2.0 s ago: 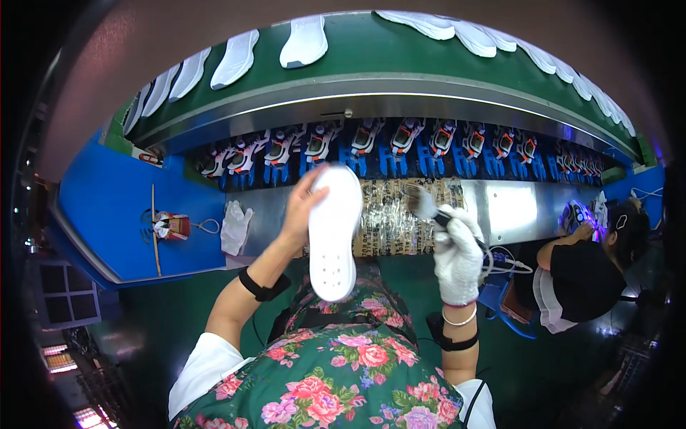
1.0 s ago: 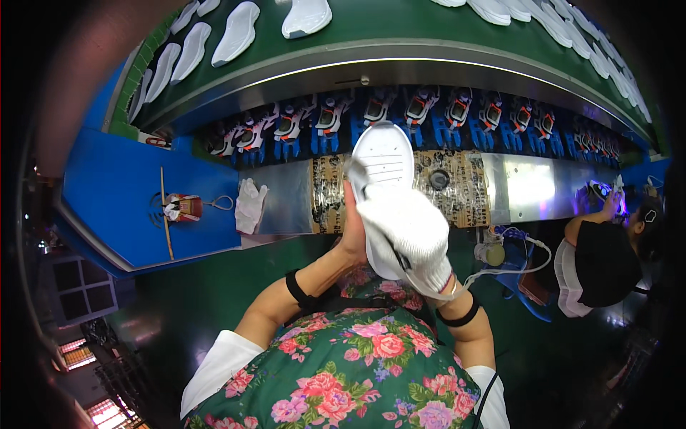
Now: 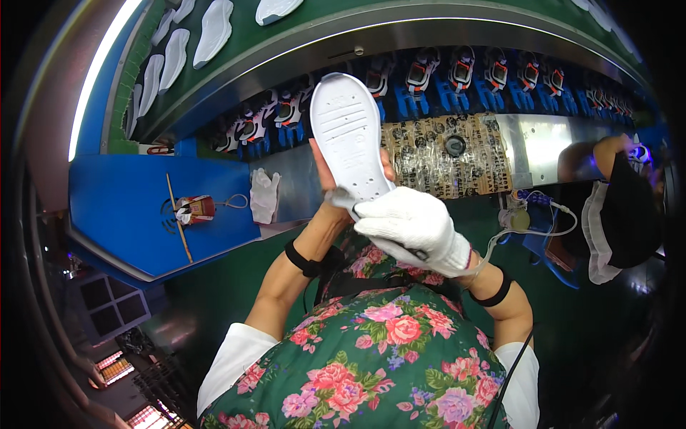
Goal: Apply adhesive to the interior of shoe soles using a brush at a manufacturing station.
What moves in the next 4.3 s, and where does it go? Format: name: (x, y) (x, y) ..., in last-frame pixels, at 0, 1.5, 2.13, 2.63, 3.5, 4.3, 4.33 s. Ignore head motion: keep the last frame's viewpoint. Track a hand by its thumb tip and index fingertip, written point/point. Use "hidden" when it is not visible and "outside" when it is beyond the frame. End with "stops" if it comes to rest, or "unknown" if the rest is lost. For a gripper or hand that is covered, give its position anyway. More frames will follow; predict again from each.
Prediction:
adhesive brush with black handle: (362, 211) (420, 164) (427, 148) (419, 143) (388, 203) (393, 204) (388, 210)
white shoe sole: (354, 150) (393, 165) (399, 163) (397, 166) (364, 128) (385, 120) (388, 120)
left hand: (306, 141)/(379, 135) (379, 155)/(401, 149) (365, 153)/(415, 151) (367, 162)/(410, 154) (331, 127)/(401, 117) (341, 110)/(405, 109) (343, 108)/(407, 108)
right hand: (381, 231)/(367, 218) (428, 178)/(425, 163) (436, 174)/(436, 154) (426, 169)/(427, 153) (405, 213)/(399, 198) (410, 228)/(400, 220) (408, 237)/(395, 232)

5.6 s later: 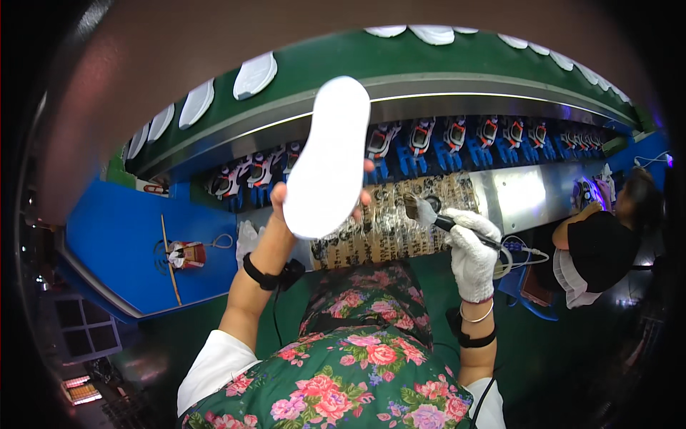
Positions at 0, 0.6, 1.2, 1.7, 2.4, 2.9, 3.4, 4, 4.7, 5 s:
adhesive brush with black handle: (445, 223) (435, 228) (460, 229) (478, 235) (460, 227) (474, 209) (464, 189) (443, 220) (442, 223) (444, 232)
white shoe sole: (330, 159) (333, 46) stops
white shoe sole: hidden hidden hidden hidden (395, 70) (413, 228) (429, 222) (418, 220) (408, 200) (401, 191)
left hand: (273, 189)/(355, 146) (311, 57)/(360, 58) outside (415, 8)/(400, 6) (389, 99)/(384, 67) (397, 233)/(418, 221) (392, 201)/(439, 194) (378, 193)/(427, 184) (361, 183)/(431, 190) (355, 175)/(428, 183)
right hand: (454, 233)/(455, 218) (443, 232)/(442, 221) (465, 232)/(466, 223) (483, 240)/(482, 232) (469, 228)/(466, 220) (486, 217)/(481, 200) (462, 211)/(466, 193) (450, 238)/(450, 227) (448, 252)/(450, 236) (448, 260)/(449, 248)

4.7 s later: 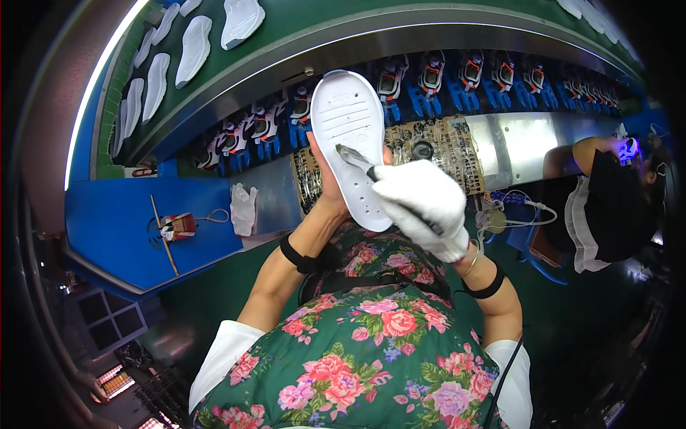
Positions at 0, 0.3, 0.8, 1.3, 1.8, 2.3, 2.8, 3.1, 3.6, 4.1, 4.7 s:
adhesive brush with black handle: (375, 173) (378, 182) (366, 227) (380, 216) (429, 177) (448, 146) (446, 138) (438, 144) (403, 202) (425, 169) (429, 176)
white shoe sole: (352, 150) (344, 141) (360, 134) (389, 149) (387, 166) (414, 157) (410, 153) (395, 131) (389, 107) (432, 96) (434, 93)
left hand: (300, 138)/(379, 136) (294, 131)/(373, 129) (308, 106)/(385, 111) (356, 107)/(418, 144) (378, 161)/(396, 158) (375, 148)/(430, 151) (371, 150)/(425, 146) (351, 128)/(412, 111) (343, 106)/(410, 94) (389, 87)/(444, 92) (390, 82)/(441, 91)
right hand: (388, 205)/(383, 187) (388, 213)/(381, 200) (383, 248)/(373, 236) (393, 235)/(387, 225) (425, 186)/(421, 171) (456, 169)/(460, 149) (451, 166)/(456, 144) (442, 172)/(444, 156) (421, 221)/(416, 211) (438, 190)/(436, 179) (440, 193)/(440, 180)

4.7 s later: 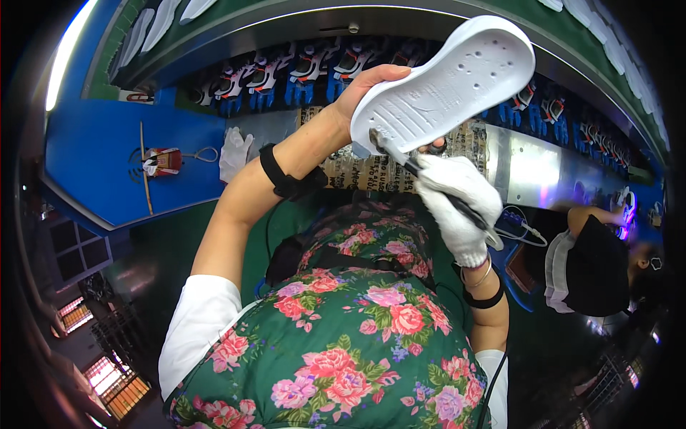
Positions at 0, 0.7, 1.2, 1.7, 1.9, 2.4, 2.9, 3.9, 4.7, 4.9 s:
adhesive brush with black handle: (414, 167) (485, 145) (484, 172) (496, 186) (501, 178) (451, 143) (428, 146) (414, 155) (394, 215) (404, 210)
white shoe sole: (444, 88) (346, 16) outside outside stops
white shoe sole: hidden hidden hidden outside (414, 23) (404, 153) (401, 160) (384, 112) (415, 122) (417, 131)
left hand: (401, 65)/(452, 89) (263, 9)/outside outside outside (389, 70)/(352, 17) (352, 122)/(430, 141) (354, 126)/(421, 128) (329, 91)/(414, 128) (373, 67)/(445, 113) (391, 75)/(449, 125)
right hand: (420, 188)/(424, 175) (495, 159)/(501, 143) (492, 183)/(496, 171) (503, 193)/(506, 183) (512, 185)/(514, 173) (462, 159)/(468, 136) (431, 172)/(436, 157) (417, 192)/(420, 175) (408, 243)/(405, 231) (415, 224)/(412, 209)

